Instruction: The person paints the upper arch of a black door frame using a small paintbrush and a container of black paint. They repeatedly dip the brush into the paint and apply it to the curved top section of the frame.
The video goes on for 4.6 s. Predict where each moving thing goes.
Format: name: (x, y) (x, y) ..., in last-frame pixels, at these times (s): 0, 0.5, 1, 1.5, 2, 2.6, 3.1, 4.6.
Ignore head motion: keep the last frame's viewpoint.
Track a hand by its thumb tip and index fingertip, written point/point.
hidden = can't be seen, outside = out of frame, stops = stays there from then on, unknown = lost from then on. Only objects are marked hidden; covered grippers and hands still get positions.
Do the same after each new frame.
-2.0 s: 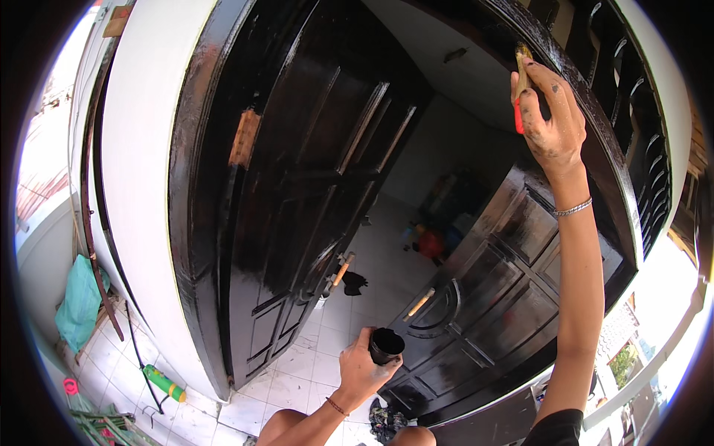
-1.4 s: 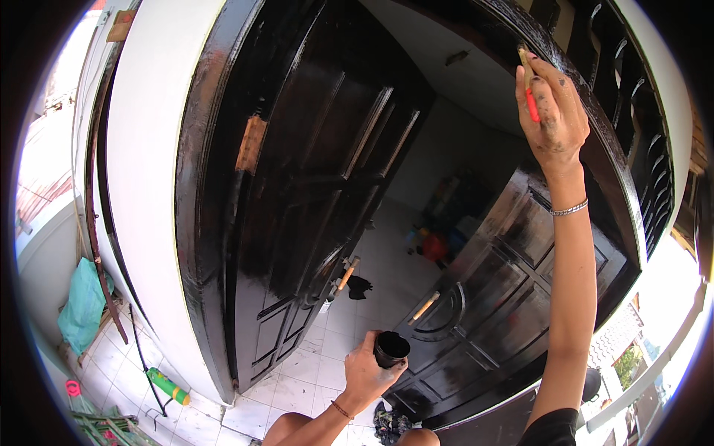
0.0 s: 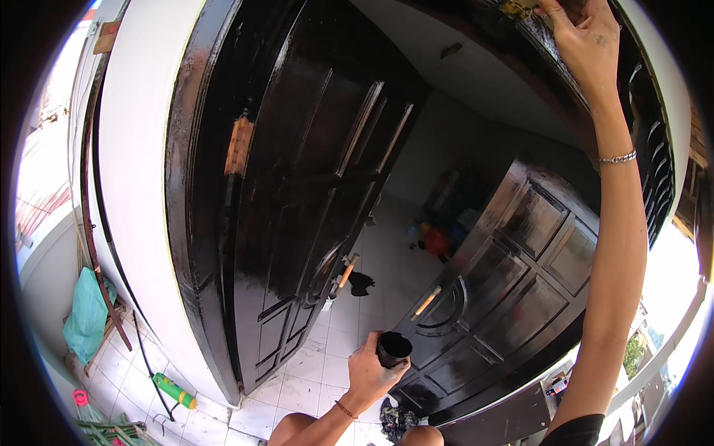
small wooden paintbrush with red tip: (529, 7) (543, 7) (577, 7) (553, 38) (519, 106) (419, 22) (401, 16) (483, 47)
small black paint cup: (394, 349) (395, 349) (390, 349) (391, 350) (343, 326) (339, 330) (347, 330) (364, 334)
left hand: (406, 355)/(389, 338) (405, 355)/(389, 339) (404, 356)/(387, 339) (406, 357)/(387, 339) (361, 332)/(338, 317) (364, 336)/(339, 319) (367, 338)/(345, 324) (379, 341)/(358, 324)

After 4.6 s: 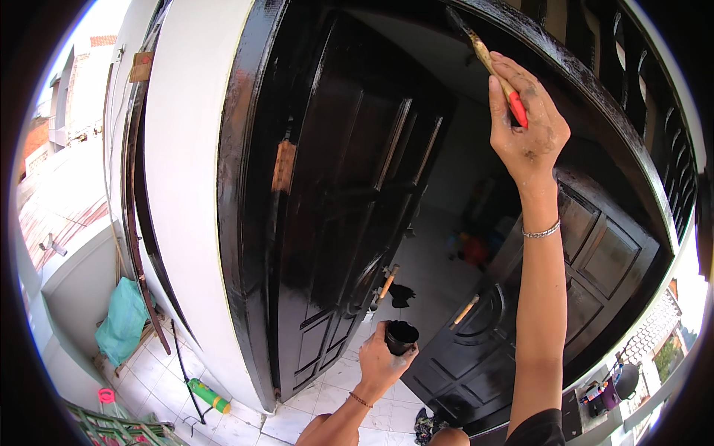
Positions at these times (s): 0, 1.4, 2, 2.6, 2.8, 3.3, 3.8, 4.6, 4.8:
small wooden paintbrush with red tip: (488, 64) (391, 25) (449, 63) (372, 32) (456, 74) (492, 84) (494, 53) (479, 68) (485, 52)
right hand: (499, 73)/(503, 63) (390, 33)/(408, 19) (430, 52)/(448, 47) (365, 37)/(392, 19) (433, 59)/(451, 56) (496, 86)/(493, 76) (513, 62)/(496, 52) (479, 72)/(480, 62) (485, 59)/(484, 48)

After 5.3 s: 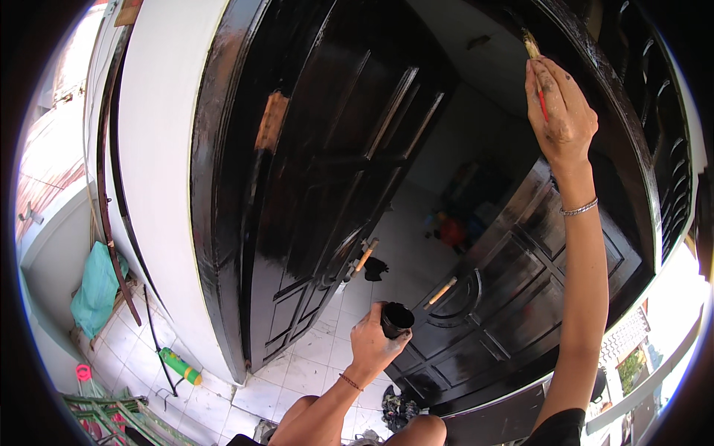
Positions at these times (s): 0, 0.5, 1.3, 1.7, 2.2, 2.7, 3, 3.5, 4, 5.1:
small wooden paintbrush with red tip: (534, 60) (546, 68) (520, 36) (510, 32) (504, 37) (507, 55) (558, 86) (544, 87) (546, 202) (430, 314)
small black paint cup: (396, 319) (393, 319) (391, 319) (390, 319) (389, 318) (387, 319) (380, 318) (382, 318) (369, 314) (368, 309)
left hand: (408, 329)/(390, 309) (404, 328)/(387, 307) (403, 328)/(384, 304) (402, 327)/(384, 304) (402, 327)/(384, 305) (399, 327)/(382, 307) (395, 325)/(377, 307) (394, 326)/(378, 307) (385, 320)/(370, 302) (382, 318)/(359, 296)
right hand: (527, 65)/(532, 61) (541, 69)/(546, 67) (513, 39)/(518, 37) (506, 35)/(511, 34) (502, 43)/(505, 40) (509, 56)/(513, 55) (558, 85)/(560, 83) (543, 89)/(549, 86) (554, 211)/(550, 205) (434, 322)/(437, 314)

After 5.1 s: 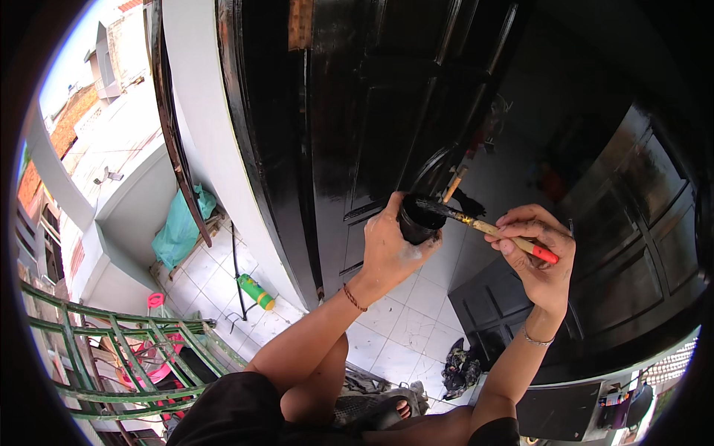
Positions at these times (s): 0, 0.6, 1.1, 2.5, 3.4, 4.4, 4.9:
small wooden paintbrush with red tip: (489, 230) (485, 245) (465, 212) (470, 238) (518, 253) (499, 249) (507, 238)
small black paint cup: (421, 219) (423, 217) (421, 212) (406, 207) (445, 248) (457, 273) (454, 264)
left hand: (436, 233)/(413, 202) (436, 234)/(418, 205) (439, 230)/(408, 196) (420, 225)/(396, 192) (451, 273)/(445, 234) (449, 295)/(457, 257) (452, 287)/(453, 251)
right hand: (493, 243)/(497, 229) (492, 264)/(498, 251) (493, 219)/(494, 230) (478, 268)/(486, 259) (533, 265)/(549, 236) (505, 223)/(512, 218) (518, 205)/(520, 211)

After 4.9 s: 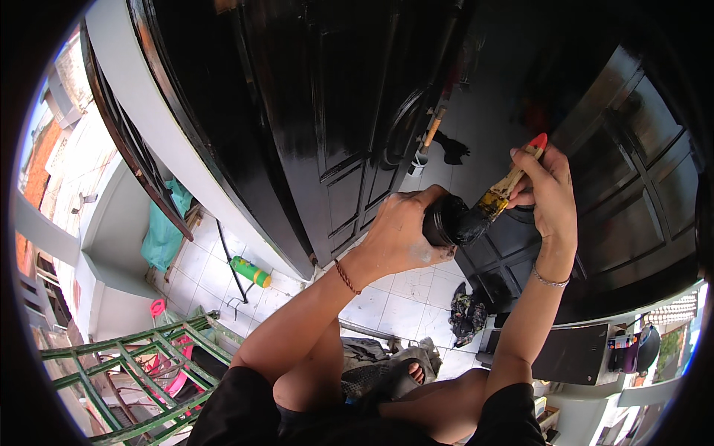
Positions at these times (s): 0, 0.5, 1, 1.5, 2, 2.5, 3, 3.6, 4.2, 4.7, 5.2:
small wooden paintbrush with red tip: (504, 187) (546, 152) hidden hidden hidden hidden hidden hidden hidden hidden hidden
small black paint cup: (446, 222) (434, 206) (435, 210) (441, 217) (444, 220) (442, 218) (440, 215) (437, 216) (432, 214) stops
left hand: (447, 249)/(443, 208) (450, 227)/(433, 194) (456, 230)/(436, 203) (462, 238)/(444, 213) (466, 240)/(448, 215) (464, 239)/(445, 213) (462, 238)/(443, 211) (462, 237)/(444, 211) (458, 235)/(440, 208) stops
right hand: (513, 147)/(516, 155) (588, 140)/(578, 142) unknown

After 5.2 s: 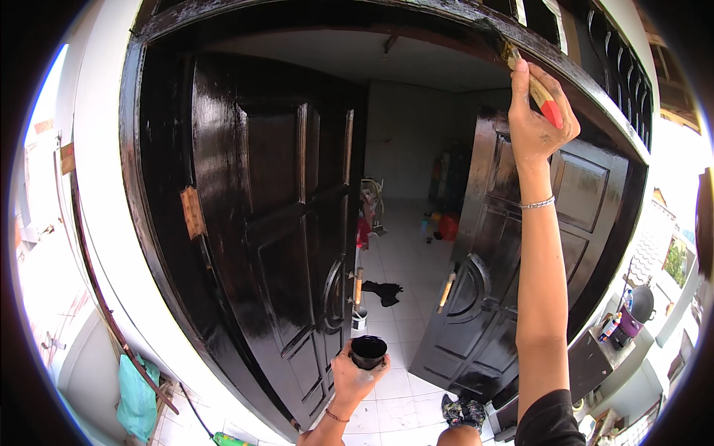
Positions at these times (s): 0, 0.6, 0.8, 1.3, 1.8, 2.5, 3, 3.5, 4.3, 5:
small wooden paintbrush with red tip: (524, 72) (487, 72) (511, 64) (506, 98) (494, 84) (473, 83) (469, 56) (378, 76) (387, 361) (490, 363)
small black paint cup: (367, 352) (366, 352) (365, 352) (365, 352) (364, 352) (363, 352) (363, 352) (358, 350) (337, 344) (395, 320)
left hand: (388, 358)/(371, 346) (388, 358)/(370, 347) (387, 359)/(370, 349) (387, 358)/(369, 348) (385, 357)/(368, 347) (384, 358)/(367, 348) (385, 358)/(369, 349) (379, 355)/(361, 345) (358, 354)/(340, 334) (426, 352)/(421, 336)
right hand: (510, 59)/(520, 64) (483, 64)/(493, 65) (501, 56)/(511, 57) (519, 99)/(501, 89) (495, 82)/(482, 80) (449, 66)/(458, 66) (451, 58)/(460, 62) (394, 78)/(392, 73) (397, 373)/(397, 363) (508, 348)/(491, 369)

